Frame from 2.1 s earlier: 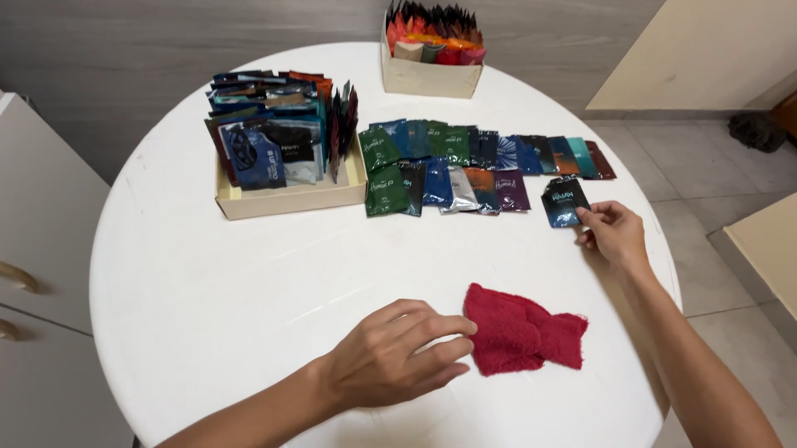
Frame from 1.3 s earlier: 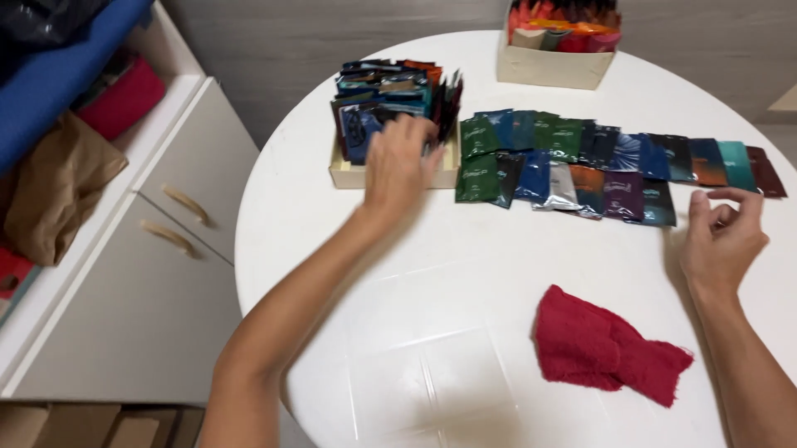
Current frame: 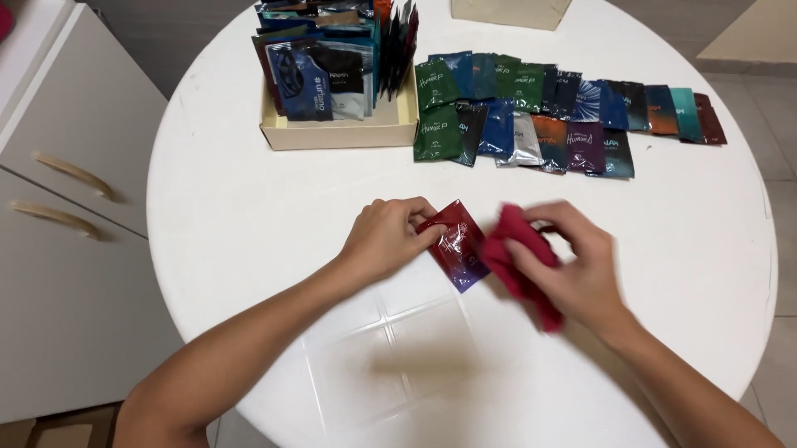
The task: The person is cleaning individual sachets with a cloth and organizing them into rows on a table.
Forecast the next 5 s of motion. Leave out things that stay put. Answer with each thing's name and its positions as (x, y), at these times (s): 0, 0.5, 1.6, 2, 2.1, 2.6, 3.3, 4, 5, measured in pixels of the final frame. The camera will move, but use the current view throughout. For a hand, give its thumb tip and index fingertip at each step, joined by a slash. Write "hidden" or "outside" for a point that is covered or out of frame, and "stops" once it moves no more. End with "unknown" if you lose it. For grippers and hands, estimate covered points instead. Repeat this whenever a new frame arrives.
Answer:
red cloth: (521, 264) (487, 264) (568, 252) (516, 312) (515, 314) (530, 319) (530, 319) (530, 319) (524, 299)
red and purple sachet: (456, 245) (444, 231) (500, 277) (502, 261) (492, 268) (661, 171) (652, 156) stops
blue Urbano sachet: (299, 82) (299, 82) (299, 82) (299, 82) (299, 82) (299, 82) (299, 82) (307, 77) (461, 232)
left hand: (435, 233)/(436, 225) (445, 244)/(441, 234) (470, 273)/(475, 265) (464, 251)/(475, 249) (471, 259)/(481, 256) (481, 257)/(478, 243) (472, 257)/(471, 230) (306, 74)/(298, 61) (437, 220)/(426, 225)
right hand: (503, 255)/(513, 224) (465, 279)/(462, 252) (524, 271)/(515, 245) (504, 291)/(524, 259) (519, 272)/(529, 254) (681, 179)/(694, 179) (724, 154)/(707, 151) (657, 156)/(651, 159) (506, 303)/(495, 280)

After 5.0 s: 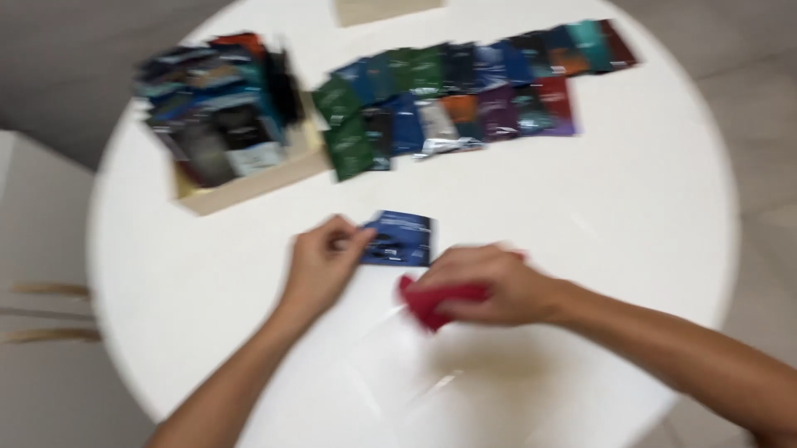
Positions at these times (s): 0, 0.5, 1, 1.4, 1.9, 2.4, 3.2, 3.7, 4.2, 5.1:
red cloth: (448, 296) (419, 251) (499, 256) (474, 294) (487, 275) (484, 276) (484, 276) (484, 276) (481, 269) (478, 211)
blue Urbano sachet: (398, 238) (394, 237) (389, 237) (396, 245) (410, 257) (567, 141) (593, 97) stops
black and white sachet: (247, 139) (247, 139) (247, 139) (247, 139) (247, 139) (247, 139) (247, 139) (250, 138) (390, 225) (393, 224)
left hand: (367, 235)/(360, 243) (372, 246)/(366, 251) (353, 234)/(351, 237) (433, 329)/(421, 331) (362, 290)/(364, 284) (395, 311)/(401, 301) (335, 220)/(350, 205) (238, 112)/(229, 115) (357, 214)/(352, 215) (364, 225)/(353, 199)
right hand: (435, 304)/(419, 285) (403, 278)/(384, 244) (482, 270)/(453, 238) (469, 317)/(438, 288) (486, 308)/(466, 250) (600, 152)/(605, 152) (582, 129)/(589, 107) (614, 112)/(636, 88) (466, 324)/(446, 276) (468, 237)/(448, 214)

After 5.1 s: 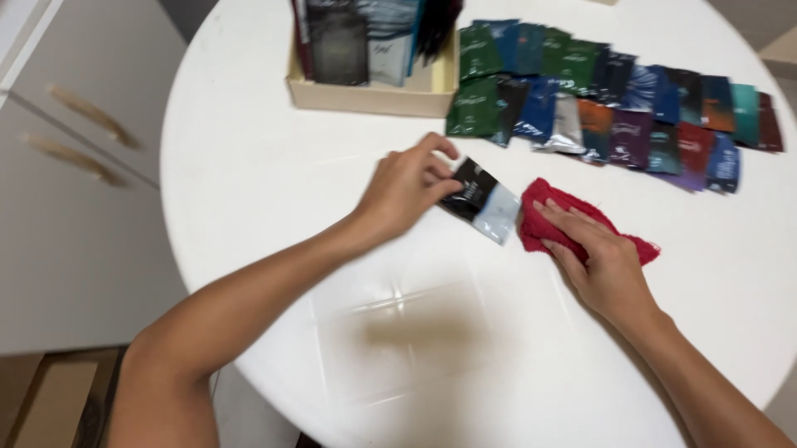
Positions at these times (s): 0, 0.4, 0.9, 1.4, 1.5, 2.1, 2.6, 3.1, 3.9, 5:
red cloth: (573, 224) (545, 249) (588, 241) (593, 244) (593, 244) (593, 244) (593, 244) (593, 244) (567, 252) (593, 256)
black and white sachet: (481, 200) (512, 285) (521, 243) outside outside (760, 161) stops
pale blue striped sachet: (390, 44) (390, 44) (390, 44) (390, 44) (390, 44) (390, 44) (386, 46) outside (497, 240) (613, 253)
left hand: (454, 189)/(455, 158) (504, 265)/(501, 273) (495, 241)/(496, 237) (506, 259)/(510, 237) (507, 262)/(508, 243) (503, 256)/(499, 239) (382, 20)/outside outside (477, 220)/(482, 213) (527, 262)/(539, 264)
right hand: (547, 244)/(539, 214) (532, 264)/(524, 233) (570, 276)/(579, 205) outside/(796, 186) outside (763, 178)/(788, 170) (775, 181)/(787, 175) (684, 198)/(697, 182) (527, 268)/(526, 235) (566, 285)/(609, 261)

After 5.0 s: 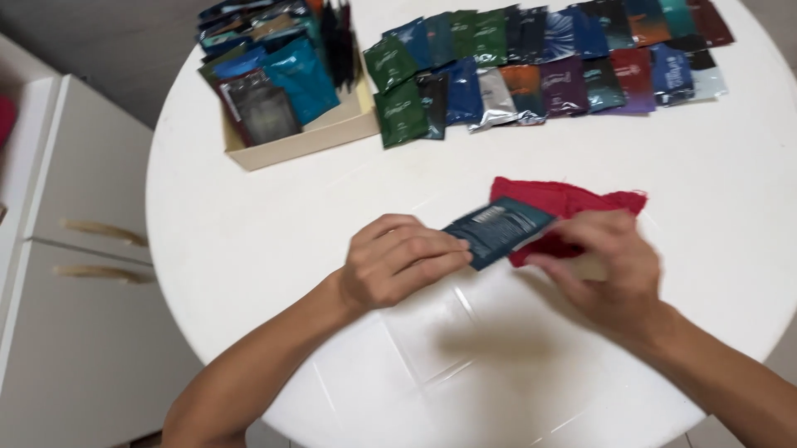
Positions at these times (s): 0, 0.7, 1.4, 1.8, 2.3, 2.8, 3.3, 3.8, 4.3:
red cloth: (560, 212) (560, 212) (560, 212) (561, 222) (550, 216) (463, 243) (518, 215) (502, 223) (534, 220)
pale blue striped sachet: (498, 231) hidden hidden hidden (729, 85) stops
dark grey sachet: (263, 109) (263, 109) (263, 109) (275, 115) (354, 137) (427, 240) (450, 236) (442, 242) (581, 166)
left hand: (451, 257)/(467, 254) (480, 282)/(484, 233) (228, 98)/(220, 78) (272, 105)/(262, 78) (344, 134)/(334, 134) (440, 232)/(433, 220) (437, 227)/(423, 209) (447, 270)/(439, 262) (467, 275)/(472, 273)

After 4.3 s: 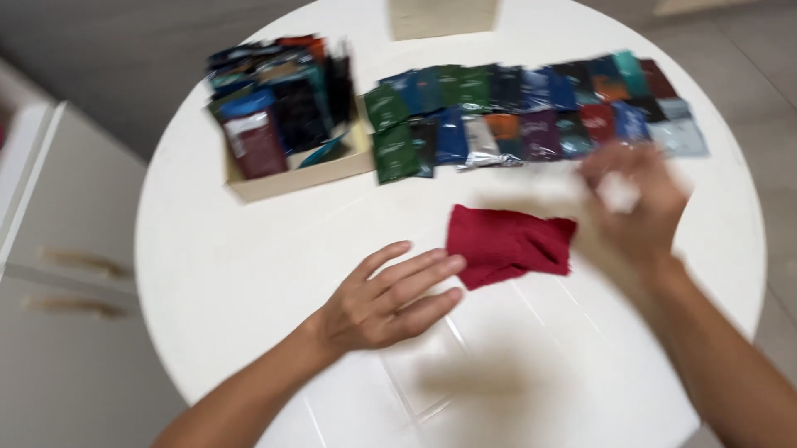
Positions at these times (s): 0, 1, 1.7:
red cloth: (507, 245) (507, 245) (486, 240)
dark grey sachet: (550, 199) (701, 117) hidden
turquoise sachet: (323, 153) (323, 153) (324, 122)
left hand: (451, 297)/(457, 294) (376, 208)/(371, 186) (332, 144)/(327, 138)
right hand: (602, 180)/(597, 167) (708, 123)/(732, 105) (487, 261)/(474, 233)

